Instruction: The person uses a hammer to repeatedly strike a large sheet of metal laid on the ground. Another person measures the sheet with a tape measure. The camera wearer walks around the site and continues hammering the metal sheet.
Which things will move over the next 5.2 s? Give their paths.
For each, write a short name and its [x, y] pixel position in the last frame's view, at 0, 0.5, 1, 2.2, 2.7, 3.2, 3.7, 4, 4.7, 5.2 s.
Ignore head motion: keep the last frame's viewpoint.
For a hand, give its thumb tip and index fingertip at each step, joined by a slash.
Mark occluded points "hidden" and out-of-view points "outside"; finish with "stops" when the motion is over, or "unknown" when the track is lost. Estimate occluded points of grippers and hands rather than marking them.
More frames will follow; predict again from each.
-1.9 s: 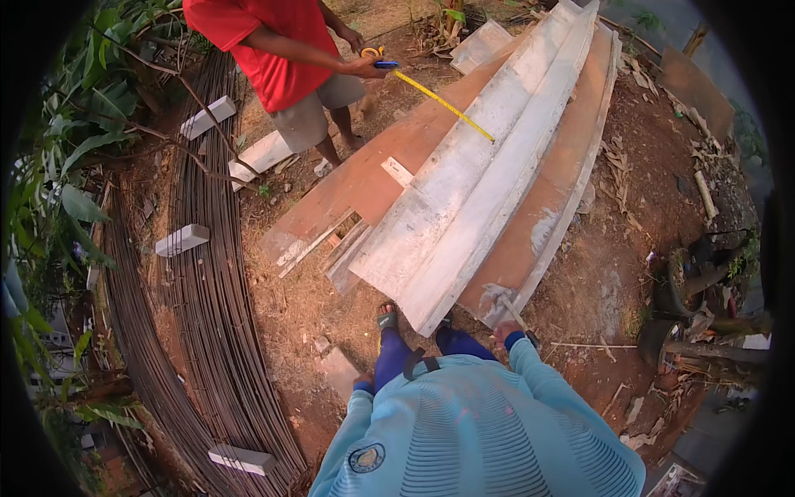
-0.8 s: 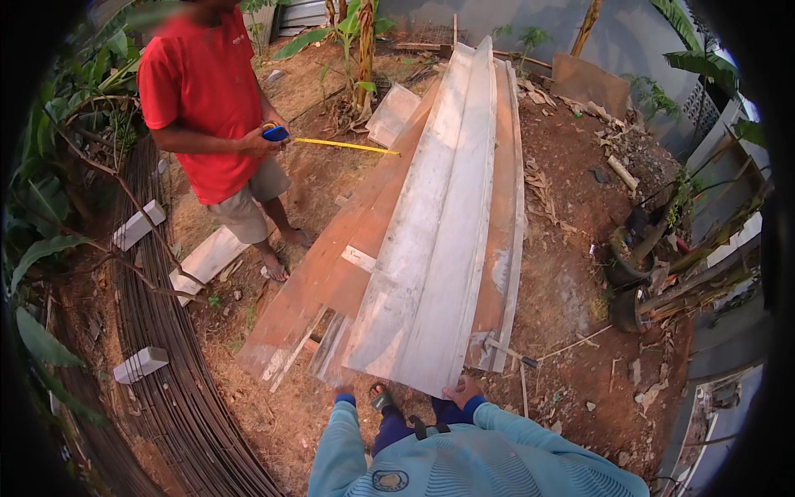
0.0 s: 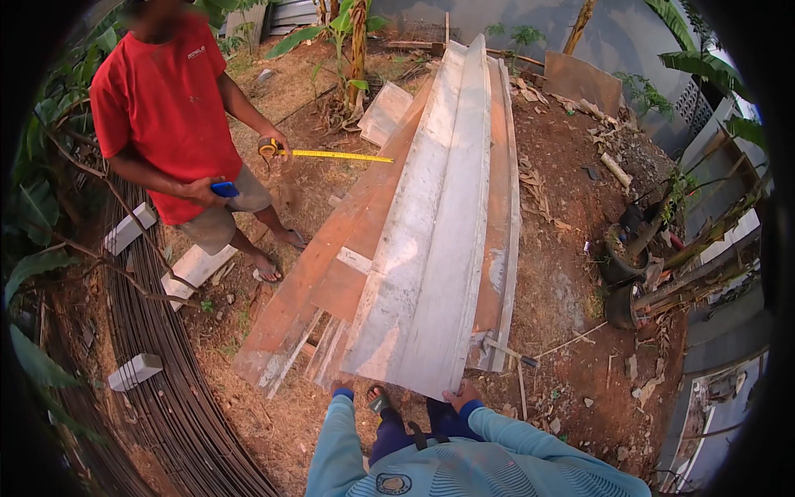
long white L-shaped panel: [437, 217] [439, 221] [441, 217] [439, 217] [441, 218] [437, 214] [441, 213] [457, 217] [466, 221] [466, 224]
left hand: [353, 379]/[345, 382] [358, 373]/[340, 371] [357, 369]/[336, 365] [358, 365]/[339, 361] [356, 364]/[341, 362] [353, 363]/[342, 364] [352, 366]/[344, 367] [362, 370]/[360, 370] [384, 383]/[381, 385] [382, 379]/[379, 379]
right hand: [443, 394]/[459, 384] [444, 392]/[462, 383] [443, 393]/[462, 383] [436, 394]/[462, 386] [438, 396]/[463, 386] [440, 394]/[465, 384] [451, 395]/[477, 383] [469, 398]/[483, 388] [476, 383]/[482, 378] [479, 289]/[472, 292]

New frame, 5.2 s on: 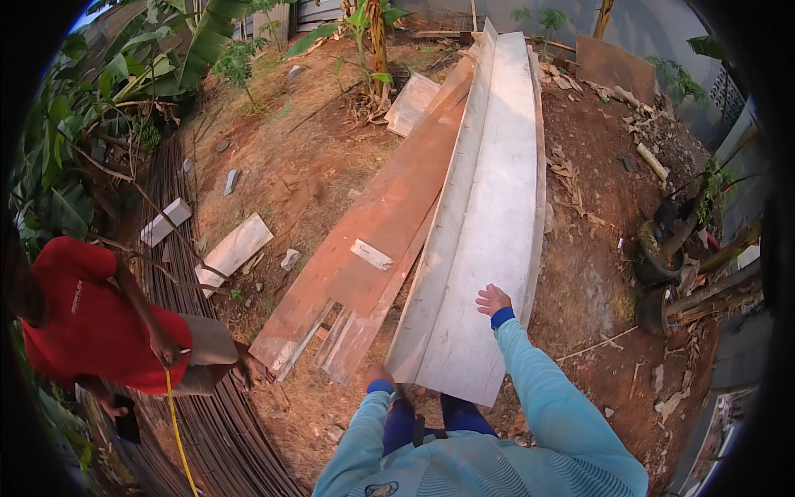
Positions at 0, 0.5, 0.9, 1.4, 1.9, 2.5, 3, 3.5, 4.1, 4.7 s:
long white L-shaped panel: [478, 217] [483, 216] [486, 213] [484, 241] stops
left hand: [386, 371]/[384, 370] [385, 371]/[381, 364] [382, 373]/[378, 366] [382, 387]/[372, 376] [413, 442]/[406, 441] [421, 475]/[423, 474] [420, 496]/[424, 495] [420, 486]/[423, 486] [400, 465]/[403, 464] [378, 414]/[361, 411]
right hand: [490, 286]/[486, 289] [517, 360]/[517, 359] [515, 371]/[517, 368] [470, 364]/[468, 354] [481, 377]/[476, 368] [479, 392]/[475, 382] [448, 331]/[447, 320] [469, 274]/[468, 271] [514, 353]/[515, 355] [530, 375]/[538, 368]

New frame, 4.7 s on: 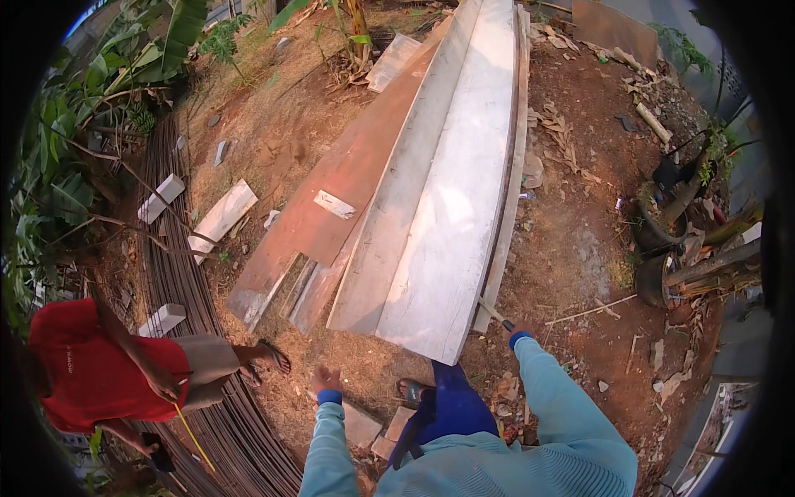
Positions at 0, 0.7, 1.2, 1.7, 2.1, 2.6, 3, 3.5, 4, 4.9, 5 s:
claw hammer: [497, 316] [480, 321] [513, 325] [514, 350] [503, 347] [487, 355] [484, 360] [512, 353] [497, 329] [283, 304] [275, 300]
long white L-shaped panel: [447, 180] [445, 176] [454, 163] [471, 173] [467, 171] [464, 178] [483, 176] [469, 179] [465, 183] [432, 183] [432, 183]
left hand: [338, 368]/[323, 365] [340, 325]/[325, 322] [361, 328]/[352, 332] [400, 342]/[395, 342] [382, 333]/[380, 333] [376, 339]/[365, 334] [391, 340]/[382, 336] [392, 346]/[389, 342] [398, 348]/[388, 334] [209, 331]/[210, 327] [208, 338]/[209, 336]
right hand: [503, 335]/[514, 329] [478, 328]/[488, 325] [500, 346]/[505, 351] [501, 364]/[506, 369] [495, 367]/[502, 370] [469, 357]/[470, 366] [471, 358]/[466, 365] [498, 363]/[493, 369] [488, 344]/[488, 352] [287, 322]/[292, 329] [279, 318]/[284, 327]

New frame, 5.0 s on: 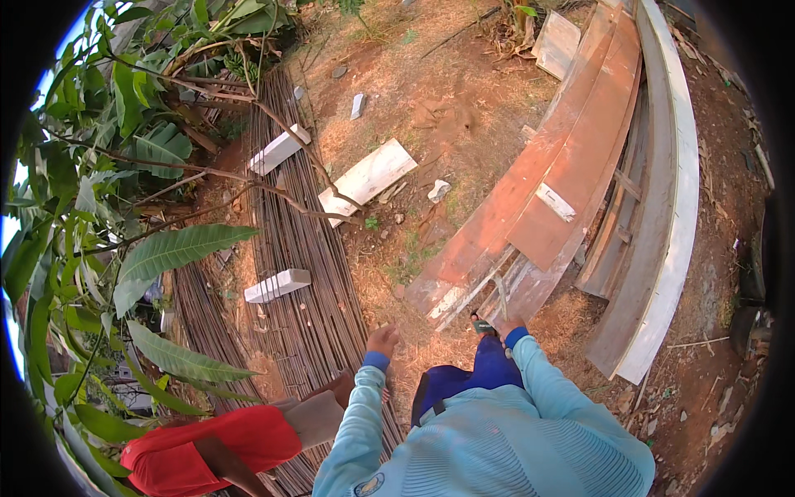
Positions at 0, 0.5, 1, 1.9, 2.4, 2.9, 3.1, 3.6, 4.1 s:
claw hammer: [502, 301] [477, 293] [459, 283] [510, 217] [431, 63] [390, 55] [390, 54] [401, 44] [403, 51]
left hand: [396, 332]/[392, 326] [395, 312]/[391, 309] [322, 271]/[325, 275] [394, 157]/[396, 162] [431, 57]/[438, 70] [395, 53]/[398, 57] [395, 52]/[398, 55] [404, 44]/[408, 44] [412, 44]/[415, 46]
right hand: [495, 319]/[499, 329] [465, 306]/[473, 305] [448, 295]/[455, 298] [493, 221]/[491, 221] [427, 65]/[434, 68] [457, 47]/[457, 52] [450, 36]/[452, 39] [451, 48]/[452, 50] [461, 52]/[462, 57]

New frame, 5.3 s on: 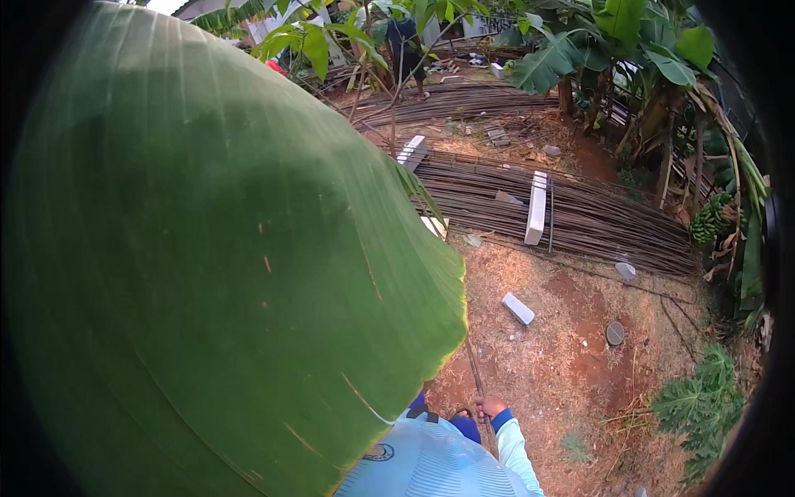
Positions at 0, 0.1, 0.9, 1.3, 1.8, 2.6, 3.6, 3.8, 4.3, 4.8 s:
claw hammer: hidden hidden [291, 422] [293, 439] [284, 420] [284, 336] [268, 239] [272, 221] [270, 211] [244, 217]
dark metal pry bar: [479, 388] [473, 391] [412, 424] [405, 408] [378, 360] hidden hidden [313, 168] hidden hidden
left hand: [351, 376]/[356, 383] [348, 393]/[353, 399] [297, 412]/[300, 419] [295, 434]/[300, 437] [288, 413]/[289, 416] [289, 329]/[292, 332] [271, 235]/[275, 238] [274, 217]/[279, 220] [270, 206]/[277, 209] [242, 214]/[247, 215]
right hand: [473, 398]/[471, 403] [467, 395]/[469, 402] [405, 420]/[406, 423] [396, 405]/[397, 407] [379, 358]/[378, 361] [368, 287]/[372, 291] [329, 179]/[333, 183] [329, 167]/[332, 170] [312, 160]/[316, 162] [278, 171]/[282, 172]

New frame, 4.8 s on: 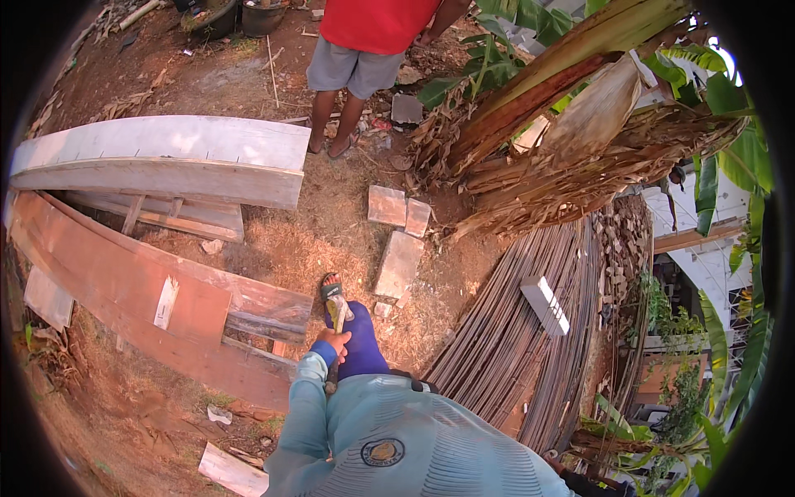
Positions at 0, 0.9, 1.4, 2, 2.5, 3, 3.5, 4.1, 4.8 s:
claw hammer: [337, 333] [284, 271] [291, 255] [282, 271] [298, 278] [291, 259] [281, 236] [307, 126] [306, 138]
dark metal pry bar: hidden [435, 218] [447, 181] [454, 162] [458, 161] [459, 158] [460, 158] hidden hidden
left hand: [349, 329]/[343, 339] [293, 274]/[298, 286] [307, 258]/[303, 265] [301, 271]/[294, 276] [323, 283]/[314, 289] [299, 257]/[309, 267] [286, 229]/[301, 243] [322, 128]/[325, 141] [180, 166]/[172, 196]
right hand: [440, 405]/[436, 407] [435, 222]/[438, 229] [453, 181]/[453, 182] [483, 151]/[476, 146] [484, 149]/[476, 147] [478, 148]/[478, 147] [472, 150]/[473, 152] [304, 124]/[302, 140] [291, 133]/[294, 144]

